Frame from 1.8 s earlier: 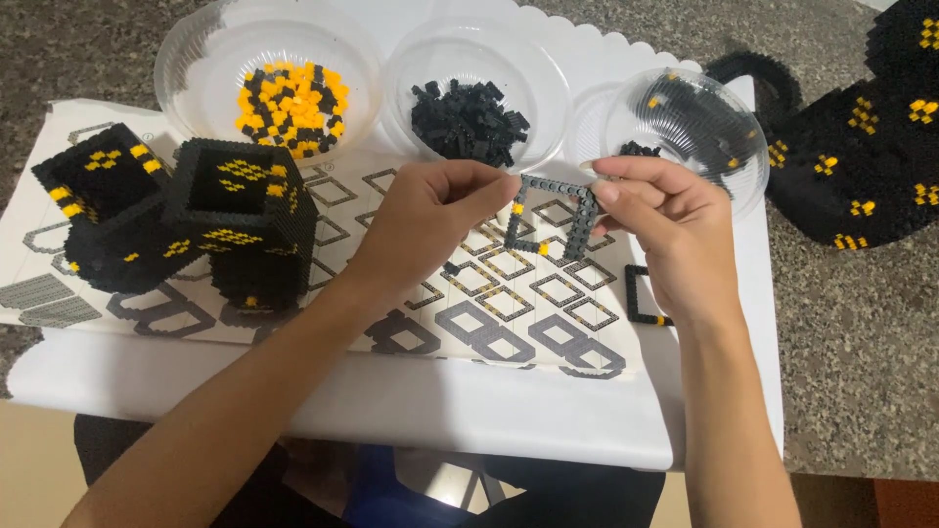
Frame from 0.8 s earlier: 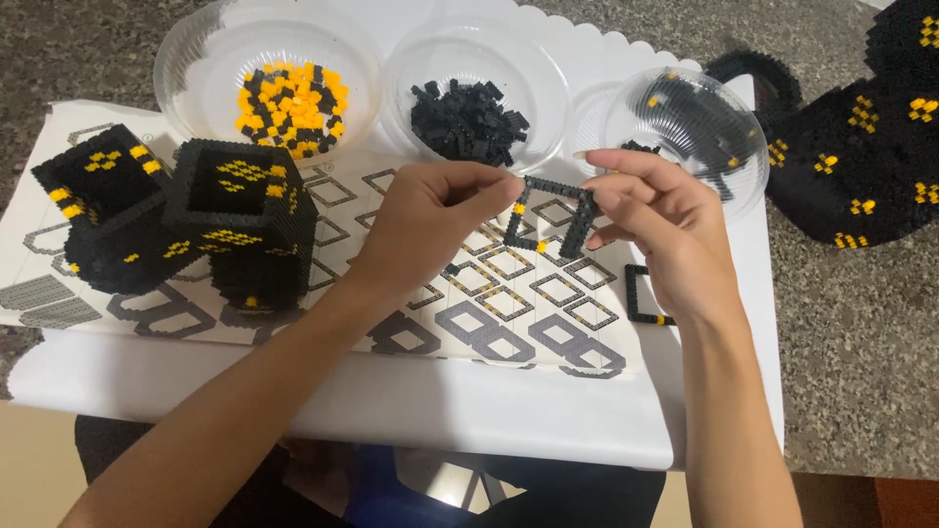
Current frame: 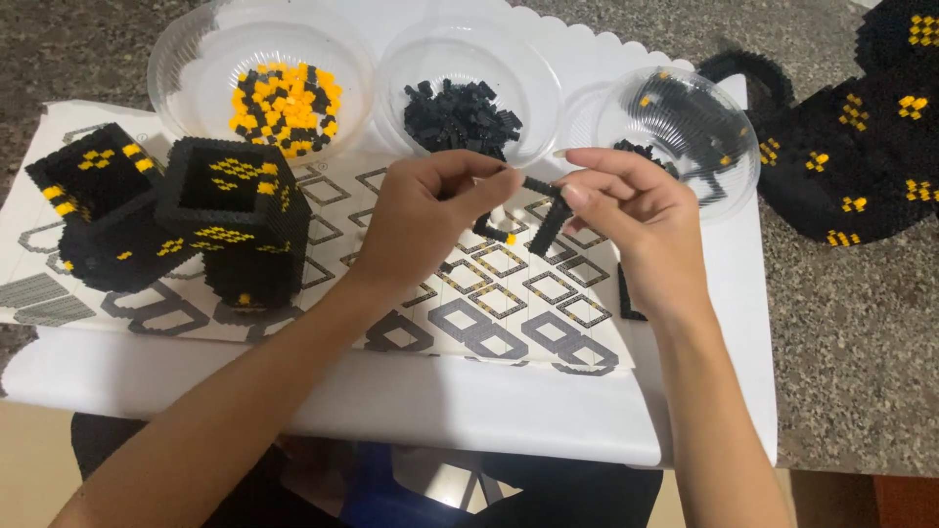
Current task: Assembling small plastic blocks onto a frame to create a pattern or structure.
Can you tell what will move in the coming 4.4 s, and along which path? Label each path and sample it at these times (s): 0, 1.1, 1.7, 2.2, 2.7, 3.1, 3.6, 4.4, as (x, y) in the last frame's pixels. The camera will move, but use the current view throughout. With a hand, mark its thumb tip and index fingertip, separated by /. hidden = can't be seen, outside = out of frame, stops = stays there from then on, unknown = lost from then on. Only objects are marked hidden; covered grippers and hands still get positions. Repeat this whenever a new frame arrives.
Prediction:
black square block frame with yellow accents: (525, 213) (543, 203) (537, 192) (546, 186) (552, 179) (561, 175) stops
tiny yellow block: (511, 239) (536, 235) (527, 224) (536, 219) (542, 213) (549, 207) stops
left hand: (519, 179)/(517, 183) (513, 181)/(512, 180) (512, 172)/(509, 168) (513, 181)/(510, 175) (511, 183)/(511, 177) (516, 196)/(516, 191) (516, 209)/(514, 201) (520, 213)/(515, 200)
right hand: (571, 195)/(573, 157) (600, 188)/(602, 159) (587, 191)/(590, 165) (598, 188)/(602, 159) (604, 182)/(607, 156) (611, 176)/(612, 151) stops

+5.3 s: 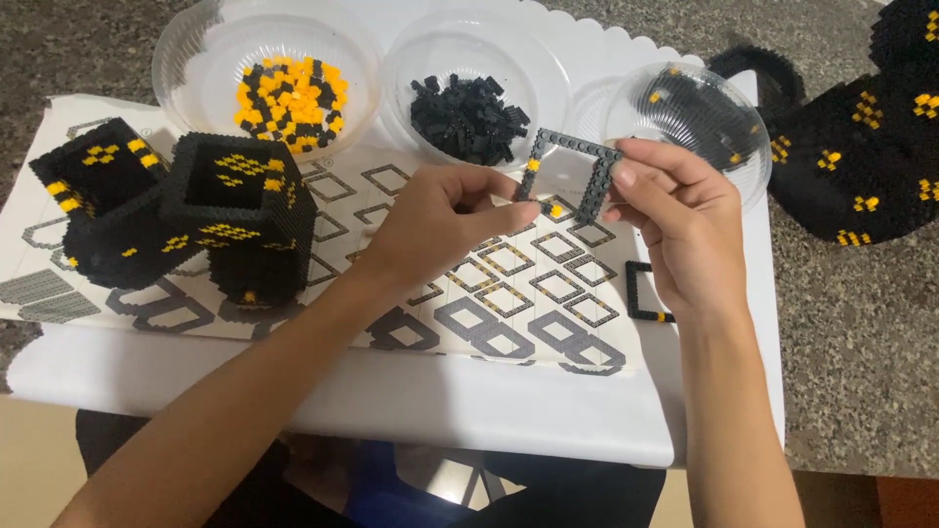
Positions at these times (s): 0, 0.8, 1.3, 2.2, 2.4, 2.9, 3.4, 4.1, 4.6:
left hand: (533, 216)/(523, 213) (530, 217)/(520, 217) (526, 218)/(520, 218) (533, 204)/(514, 226) (532, 201)/(521, 219) (534, 208)/(513, 226) (546, 226)/(525, 233) (533, 213)/(488, 238) (543, 227)/(529, 209)
right hand: (621, 177)/(623, 152) (620, 177)/(621, 152) (620, 178)/(623, 151) (624, 169)/(614, 145) (594, 198)/(597, 129) (566, 218)/(564, 166) (557, 225)/(552, 174) (556, 221)/(554, 181) (558, 217)/(559, 188)

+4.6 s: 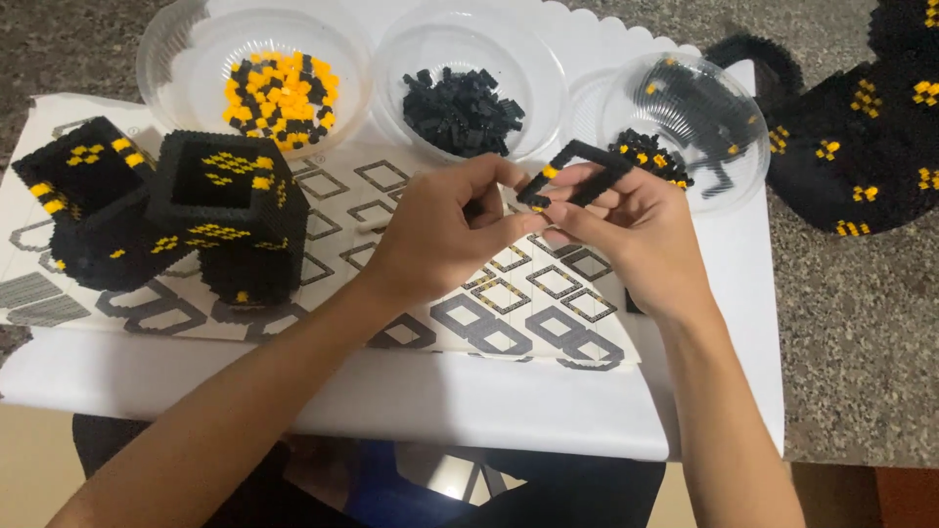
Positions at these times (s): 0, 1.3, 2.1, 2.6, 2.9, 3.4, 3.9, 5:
black square block frame with yellow accents: (574, 180) (594, 144) (594, 146) (580, 162) (577, 164) (565, 171) (563, 171) (541, 198)
tiny yellow block: (537, 210) hidden hidden hidden hidden (455, 155) (455, 155) hidden
left hand: (539, 221)/(524, 202) (465, 124)/(455, 148) (513, 160)/(521, 150) (525, 189)/(520, 205) (531, 197)/(524, 197) (531, 199)/(504, 221) (530, 195)/(491, 224) (496, 151)/(515, 126)
right hand: (554, 210)/(555, 181) (581, 188)/(580, 165) (621, 154)/(578, 162) (604, 167)/(583, 198) (601, 171)/(597, 210) (587, 179)/(590, 215) (585, 180)/(563, 165) (564, 235)/(562, 167)

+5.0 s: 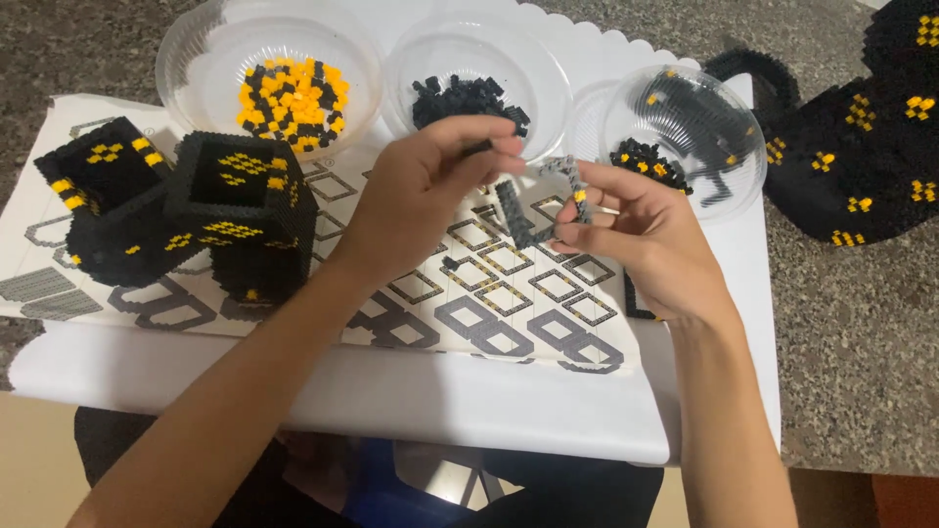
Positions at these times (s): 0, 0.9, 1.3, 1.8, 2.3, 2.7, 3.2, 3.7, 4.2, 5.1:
black square block frame with yellow accents: (543, 202) (538, 208) (533, 215) (535, 219) (533, 220) (534, 220) (533, 223) (532, 226) (531, 231) (535, 255)
left hand: (501, 156)/(520, 132) (518, 190)/(524, 170) (516, 190)/(528, 182) (510, 187)/(526, 188) (515, 190)/(524, 198) (513, 192)/(523, 198) (516, 199)/(520, 205) (512, 203)/(516, 206) (520, 207)/(514, 213) (467, 226)/(468, 227)
right hand: (565, 239)/(564, 173) (551, 205)/(532, 187) (558, 190)/(542, 207) (558, 190)/(529, 204) (557, 192)/(536, 210) (560, 195)/(535, 213) (557, 196)/(536, 213) (555, 196)/(532, 213) (549, 197)/(527, 216) (526, 299)/(525, 206)

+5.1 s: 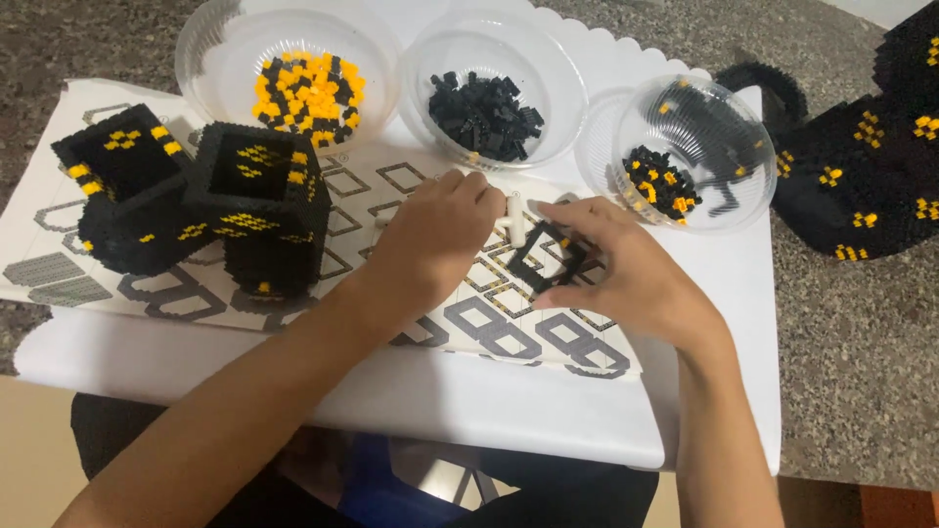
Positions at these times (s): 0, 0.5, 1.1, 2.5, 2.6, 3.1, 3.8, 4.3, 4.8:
black square block frame with yellow accents: (547, 258) (562, 256) (561, 242) (558, 233) (559, 234) (563, 235) (523, 283) (516, 293) (537, 261)
small white plastic hammer: (503, 223) (503, 223) (503, 223) (503, 223) (503, 223) (503, 223) (503, 223) (503, 223) (508, 195)
left hand: (478, 227)/(479, 227) (497, 220)/(495, 213) (538, 242)/(548, 224) (541, 218)/(553, 199) (540, 220)/(553, 198) (540, 226)/(552, 203) (482, 229)/(482, 228) (483, 163)/(495, 164) (476, 196)/(470, 218)
right hand: (537, 301)/(539, 209) (548, 294)/(549, 218) (572, 227)/(568, 199) (573, 217)/(572, 204) (575, 215)/(572, 200) (575, 219)/(574, 202) (529, 290)/(521, 245) (521, 335)/(497, 263) (547, 292)/(529, 218)

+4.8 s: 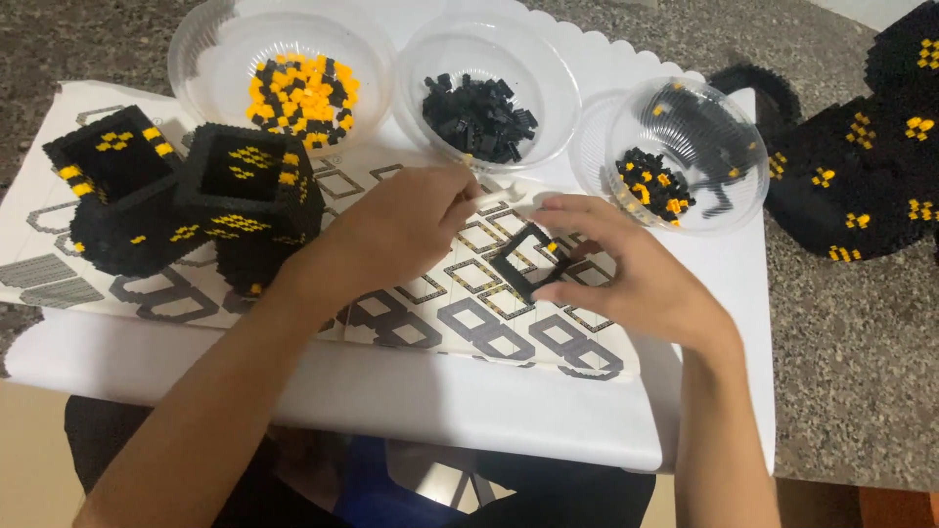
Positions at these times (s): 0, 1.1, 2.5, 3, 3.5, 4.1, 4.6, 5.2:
black square block frame with yellow accents: (531, 263) (549, 250) (542, 257) (555, 283) (550, 254) (540, 261) (540, 253) (599, 206)
small white plastic hammer: (502, 197) (550, 220) (538, 202) (527, 221) (532, 224) (527, 222) (523, 188) (515, 224)
left hand: (470, 198)/(465, 220) (527, 219)/(515, 228) (513, 203)/(512, 214) (503, 214)/(494, 234) (513, 221)/(480, 242) (507, 226)/(496, 241) (512, 174)/(512, 185) (495, 224)/(500, 214)
right hand: (541, 293)/(523, 220) (548, 283)/(535, 215) (561, 290)/(542, 199) (528, 309)/(552, 195) (536, 281)/(551, 198) (554, 293)/(549, 200) (554, 289)/(559, 210) (631, 196)/(645, 166)

